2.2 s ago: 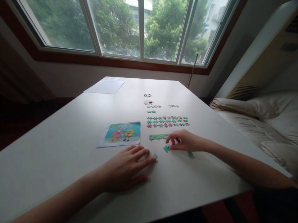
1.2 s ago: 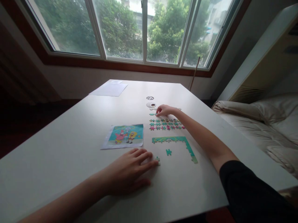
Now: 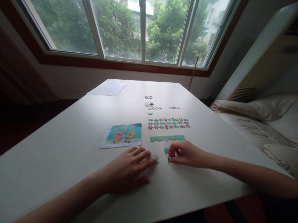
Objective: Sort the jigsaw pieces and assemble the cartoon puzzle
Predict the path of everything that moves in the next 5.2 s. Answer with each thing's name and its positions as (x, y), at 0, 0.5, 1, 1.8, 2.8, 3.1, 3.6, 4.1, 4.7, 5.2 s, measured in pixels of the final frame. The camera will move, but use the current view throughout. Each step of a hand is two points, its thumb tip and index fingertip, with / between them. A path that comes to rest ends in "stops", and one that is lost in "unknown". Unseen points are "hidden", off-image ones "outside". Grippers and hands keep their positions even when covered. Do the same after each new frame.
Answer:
pale green corner jigsaw piece: (156, 159) (156, 159) (156, 159) (156, 159) (158, 160) (160, 163) (160, 163) (161, 162) (164, 164) (165, 167)
teal jigsaw piece: (169, 159) (169, 159) (169, 159) (169, 159) (169, 159) (170, 160) (176, 143) (181, 130) (167, 152) (165, 160)
teal jigsaw piece: (150, 113) (150, 113) (150, 113) (171, 142) hidden hidden (175, 148) stops
left hand: (147, 180)/(158, 162) (148, 180)/(158, 162) (147, 180)/(158, 162) (148, 180)/(159, 162) (148, 179)/(159, 164) (147, 181)/(161, 167) (147, 182)/(161, 166) (147, 181)/(161, 166) (149, 187)/(164, 168) (149, 188)/(165, 169)
right hand: (171, 161)/(171, 158) (168, 132)/(169, 132) (150, 116)/(150, 113) (171, 143)/(171, 141) (172, 158)/(173, 152) (173, 164)/(172, 157) (178, 152)/(180, 149) (182, 131)/(181, 129) (170, 153)/(168, 150) (167, 158)/(164, 156)

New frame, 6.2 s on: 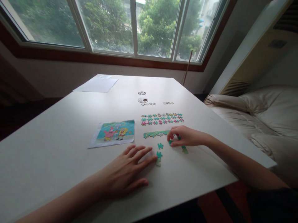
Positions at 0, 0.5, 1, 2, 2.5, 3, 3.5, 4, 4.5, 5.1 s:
pale green corner jigsaw piece: (158, 164) (161, 169) (161, 170) (158, 172) (159, 172) (160, 171) (161, 171) (158, 170) (148, 161) (147, 160)
teal jigsaw piece: (161, 146) (161, 146) (161, 146) (159, 148) (157, 150) (158, 151) (157, 149) (154, 148) (146, 142) (146, 140)
teal jigsaw piece: (159, 155) (163, 161) (163, 163) (159, 163) (159, 163) (159, 162) (160, 163) (157, 162) (147, 154) (147, 153)
teal jigsaw piece: (170, 142) (171, 147) (164, 155) (159, 155) (158, 156) (159, 157) (158, 156) (155, 155) (147, 147) (147, 146)
left hand: (147, 182)/(157, 158) (148, 187)/(161, 164) (149, 188)/(161, 165) (151, 195)/(159, 169) (151, 195)/(160, 169) (151, 196)/(160, 169) (151, 184)/(160, 159) (142, 159)/(149, 143) (138, 148)/(145, 138) (139, 149)/(146, 139)
right hand: (172, 146)/(169, 142) (172, 151)/(172, 147) (163, 155)/(163, 150) (160, 147)/(160, 146) (159, 146)/(160, 146) (159, 148)/(158, 148) (162, 147)/(161, 148) (159, 146)/(158, 147) (150, 140)/(150, 140) (150, 140)/(150, 140)

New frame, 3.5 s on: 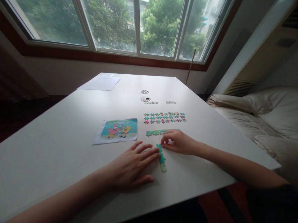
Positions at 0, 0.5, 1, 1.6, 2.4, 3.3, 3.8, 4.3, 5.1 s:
pale green corner jigsaw piece: (163, 168) (160, 168) (150, 158) (150, 157) (150, 158) (150, 158) (149, 157) (149, 152) (148, 152)
teal jigsaw piece: (159, 147) (157, 146) (149, 140) (149, 139) (149, 140) (149, 140) (148, 138) (147, 136) (147, 135)
teal jigsaw piece: (162, 160) (159, 160) (150, 151) (150, 150) (150, 151) (150, 151) (149, 149) (149, 146) (148, 145)
teal jigsaw piece: (161, 154) (158, 153) (149, 145) (149, 144) (149, 145) (149, 145) (148, 143) (148, 141) (147, 140)
left hand: (154, 181)/(162, 156) (145, 157)/(152, 141) (141, 146)/(147, 136) (142, 146)/(148, 137) (142, 148)/(148, 138) (142, 163)/(151, 151) (142, 171)/(151, 157) (142, 164)/(150, 154) (142, 166)/(151, 156)
right hand: (164, 145)/(163, 146) (161, 145)/(161, 146) (152, 138)/(153, 138) (153, 138)/(153, 138) (166, 131)/(167, 132) (188, 130)/(188, 132) (190, 152)/(177, 129) (187, 147)/(176, 127) (187, 150)/(176, 127)

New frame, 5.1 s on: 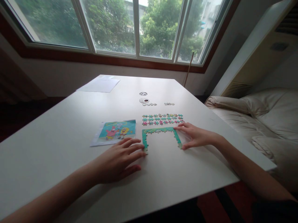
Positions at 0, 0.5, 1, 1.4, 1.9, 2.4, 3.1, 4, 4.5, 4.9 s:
pale green edge jigsaw piece: (144, 105) (144, 105) (144, 105) (144, 105) (144, 105) (144, 105) (143, 106) (148, 152) stops
left hand: (140, 166)/(148, 157) (140, 167)/(148, 157) (140, 168)/(148, 158) (140, 169)/(148, 157) (141, 171)/(147, 158) (142, 172)/(147, 159) (140, 171)/(146, 157) (141, 167)/(147, 155) (142, 167)/(147, 154) (143, 165)/(148, 156)
right hand: (185, 150)/(174, 128) (184, 150)/(174, 128) (185, 150)/(174, 128) (179, 137)/(172, 125) (149, 104)/(150, 105) (144, 106)/(146, 104) (143, 108)/(144, 106) (151, 157)/(151, 151) (150, 155)/(150, 150) (155, 152)/(153, 153)

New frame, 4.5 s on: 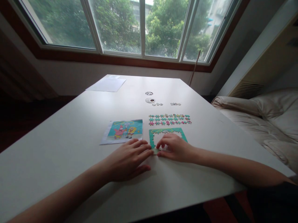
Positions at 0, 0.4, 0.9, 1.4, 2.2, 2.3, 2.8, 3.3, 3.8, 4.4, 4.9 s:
right hand: (158, 156)/(158, 150) (163, 153)/(161, 153) (164, 155)/(162, 156) (166, 152)/(162, 152) (197, 112)/(199, 114) (198, 112)/(199, 114) (199, 113)/(201, 113) (200, 109)/(201, 109) (183, 105)/(182, 102) (180, 106)/(181, 105) (177, 105)/(176, 102)

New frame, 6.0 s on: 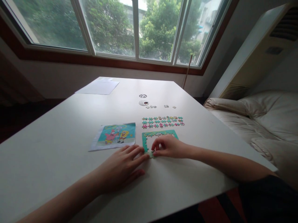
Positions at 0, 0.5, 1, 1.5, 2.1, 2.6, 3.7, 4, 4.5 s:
green patterned edge jigsaw piece: (175, 107) (175, 107) (175, 107) (175, 107) (162, 121) (157, 150) (159, 153) stops
left hand: (143, 171)/(151, 159) (144, 172)/(150, 159) (143, 169)/(149, 159) (143, 170)/(149, 158) (144, 169)/(150, 157) (146, 171)/(155, 157) (146, 172)/(154, 157) (148, 170)/(156, 164) (156, 173)/(162, 166)
right hand: (154, 155)/(153, 152) (154, 154)/(152, 151) (173, 111)/(169, 110) (174, 108)/(174, 107) (164, 122)/(163, 121) (158, 154)/(155, 148) (164, 132)/(164, 131) (177, 118)/(178, 118) (174, 108)/(172, 107)

